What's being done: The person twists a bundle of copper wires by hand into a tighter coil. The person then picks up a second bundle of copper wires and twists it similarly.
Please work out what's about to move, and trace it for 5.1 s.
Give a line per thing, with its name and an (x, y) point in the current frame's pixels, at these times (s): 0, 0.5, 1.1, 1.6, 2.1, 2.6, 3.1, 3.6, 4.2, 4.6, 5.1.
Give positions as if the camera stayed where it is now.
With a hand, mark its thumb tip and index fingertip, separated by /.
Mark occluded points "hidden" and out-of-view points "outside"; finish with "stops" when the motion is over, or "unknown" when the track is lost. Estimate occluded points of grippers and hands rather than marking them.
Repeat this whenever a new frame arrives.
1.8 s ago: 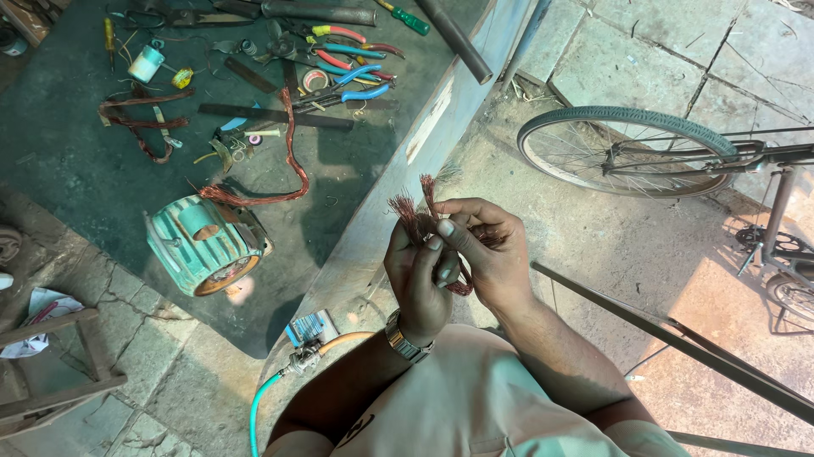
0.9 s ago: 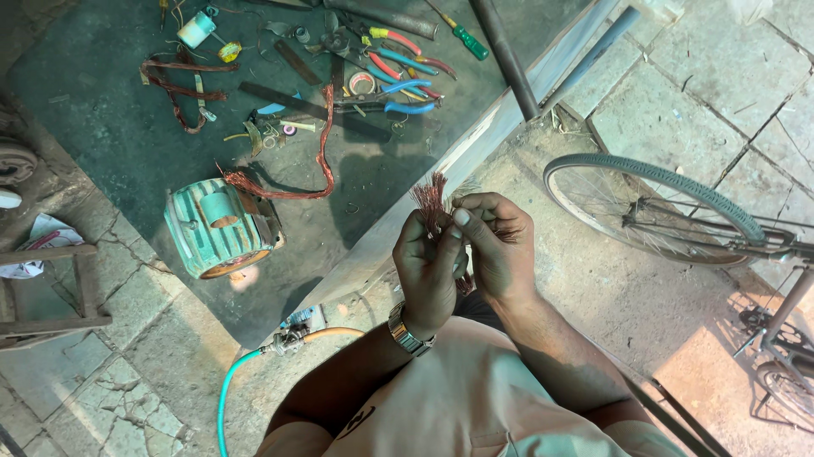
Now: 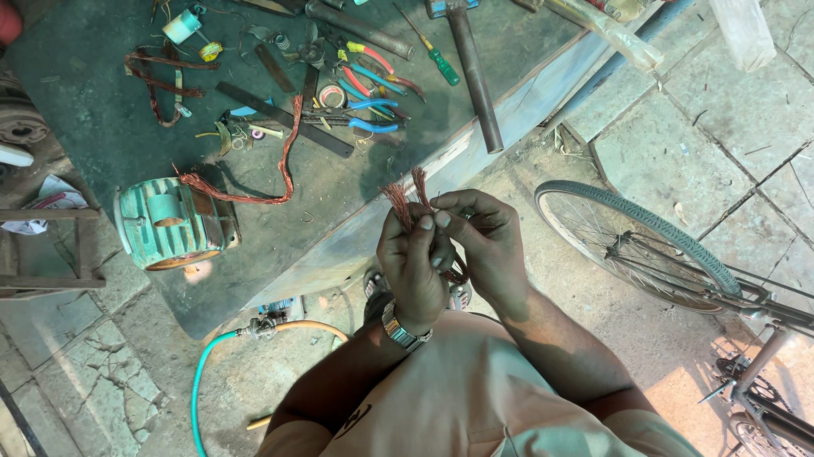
frayed copper wire bundle: (413, 211) (392, 200) (368, 184) (372, 188) (370, 188) (370, 183) (367, 184) (373, 185) (363, 186) (365, 186) (358, 182)
left hand: (426, 219)/(429, 217) (409, 207)/(408, 205) (381, 193)/(384, 194) (393, 201)/(394, 200) (375, 196)/(386, 194) (381, 193)/(386, 200) (376, 192)/(378, 202) (392, 202)/(388, 202) (378, 200)/(380, 202) stops
right hand: (442, 217)/(436, 205) (428, 206)/(424, 204) (411, 208)/(410, 205) (407, 196)/(403, 179) (411, 203)/(406, 203) (431, 197)/(426, 199) (404, 203)/(406, 190) (409, 193)/(404, 184) (405, 200)/(399, 189) (409, 197)/(403, 195) (415, 187)/(406, 194)

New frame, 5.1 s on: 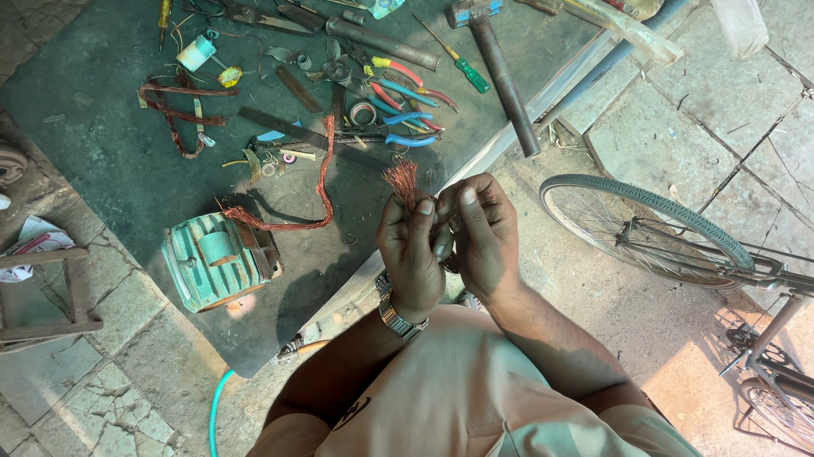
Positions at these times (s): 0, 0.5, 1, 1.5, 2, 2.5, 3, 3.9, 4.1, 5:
left hand: (427, 203)/(429, 206) (437, 209)/(440, 209) (432, 205)/(433, 206) (440, 209)/(447, 207) (437, 207)/(439, 208) (438, 209)/(440, 212) (416, 207)/(425, 211) (424, 205)/(432, 212) (415, 200)/(425, 208) (438, 211)/(436, 208)
right hand: (469, 192)/(457, 199) (456, 196)/(449, 188) (475, 191)/(464, 200) (454, 199)/(450, 194) (459, 200)/(453, 197) (453, 202)/(457, 194) (452, 198)/(448, 198) (457, 199)/(453, 200) (461, 202)/(461, 212) (453, 199)/(451, 188)

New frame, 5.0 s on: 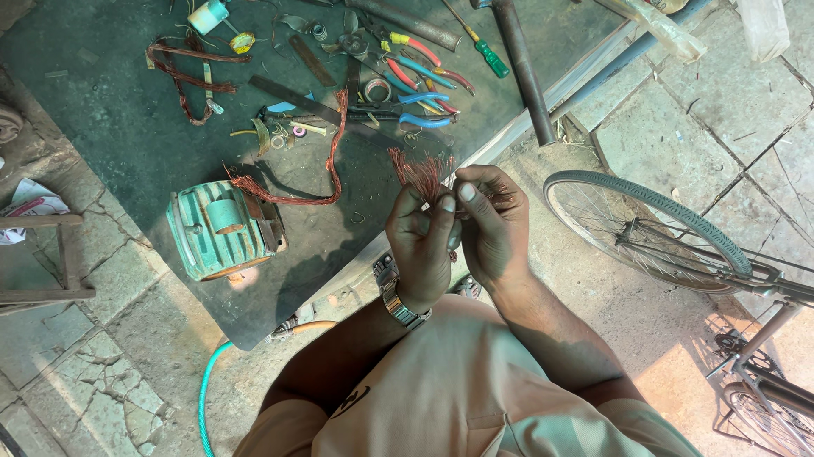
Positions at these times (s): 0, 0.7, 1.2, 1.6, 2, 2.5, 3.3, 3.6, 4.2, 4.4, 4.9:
right hand: (465, 189)/(463, 177) (465, 197)/(469, 180) (477, 188)/(476, 185) (477, 189)/(475, 185) (474, 195)/(481, 197) (481, 194)/(470, 186) (468, 193)/(463, 186) (472, 197)/(487, 155) (476, 194)/(480, 189) (476, 196)/(481, 190) (481, 197)/(492, 169)

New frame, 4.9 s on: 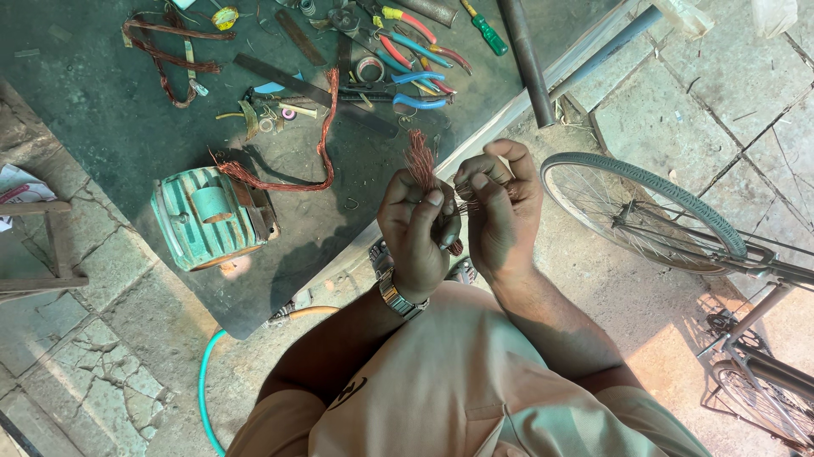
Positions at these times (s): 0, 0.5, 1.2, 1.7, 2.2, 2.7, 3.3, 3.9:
left hand: (434, 191)/(435, 190) (451, 192)/(448, 192) (448, 195)/(447, 209) (438, 186)/(436, 192) (453, 197)/(445, 209) (414, 180)/(417, 185) (440, 190)/(433, 188) (439, 194)/(439, 189)
right hand: (478, 182)/(490, 152) (470, 184)/(470, 171) (463, 196)/(465, 193) (476, 191)/(477, 178) (462, 188)/(455, 183) (475, 184)/(466, 183) (452, 211)/(469, 152) (467, 190)/(467, 184)

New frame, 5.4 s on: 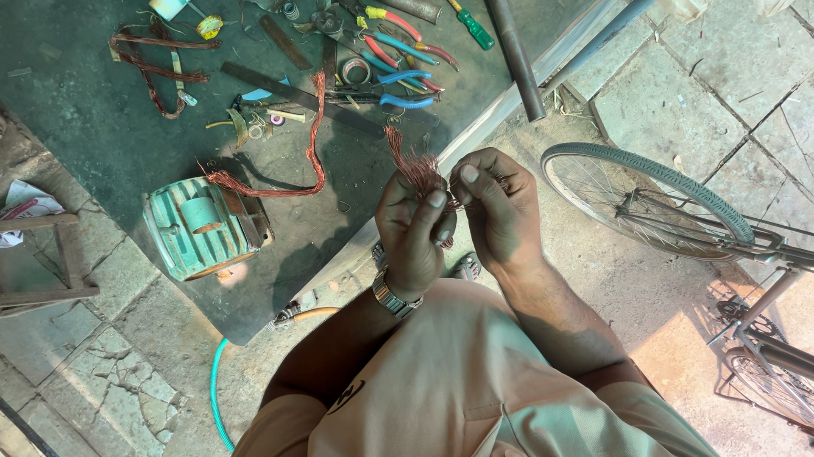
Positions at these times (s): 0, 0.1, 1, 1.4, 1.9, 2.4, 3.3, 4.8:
frayed copper wire bundle: (420, 175) (417, 174) (423, 177) (429, 178) (416, 176) (395, 180) (431, 148) (404, 139)
left hand: (438, 193)/(433, 185) (429, 190)/(428, 182) (441, 194)/(439, 185) (447, 194)/(443, 186) (439, 189)/(439, 190) (421, 193)/(420, 196) (458, 157)/(460, 157) (423, 150)/(416, 139)
right hand: (468, 172)/(463, 170) (470, 172)/(463, 172) (457, 185)/(458, 181) (457, 186)/(458, 184) (456, 184)/(452, 183) (439, 175)/(437, 172) (481, 124)/(479, 131) (453, 119)/(444, 122)

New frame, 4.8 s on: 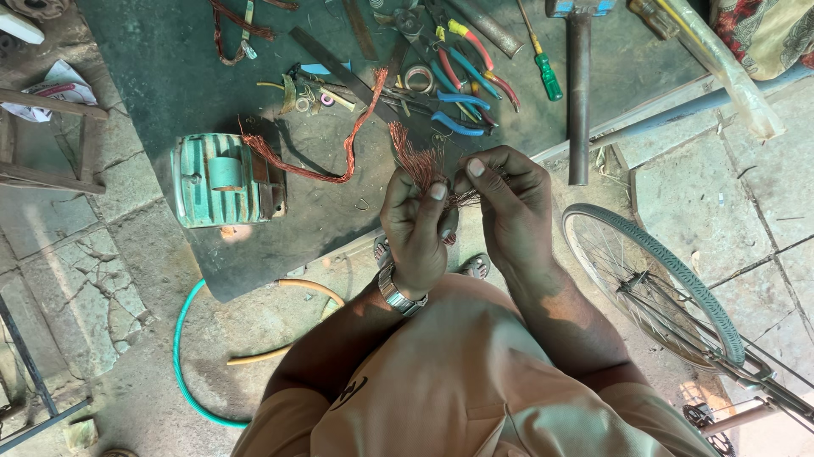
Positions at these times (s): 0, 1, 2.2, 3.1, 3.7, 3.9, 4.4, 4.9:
frayed copper wire bundle: (422, 170) (438, 177) (439, 181) (441, 181) (432, 176) (432, 179) (439, 180) (432, 177)
left hand: (436, 187)/(434, 173) (459, 195)/(453, 196) (463, 201)/(455, 198) (460, 200)/(454, 199) (439, 193)/(441, 193) (449, 195)/(443, 192) (449, 198)/(451, 197) (446, 193)/(447, 186)
right hand: (475, 168)/(467, 167) (477, 177)/(477, 164) (479, 184)/(475, 176) (470, 191)/(474, 173) (476, 188)/(480, 191) (467, 186)/(480, 198) (477, 180)/(474, 172) (475, 183)/(472, 178)

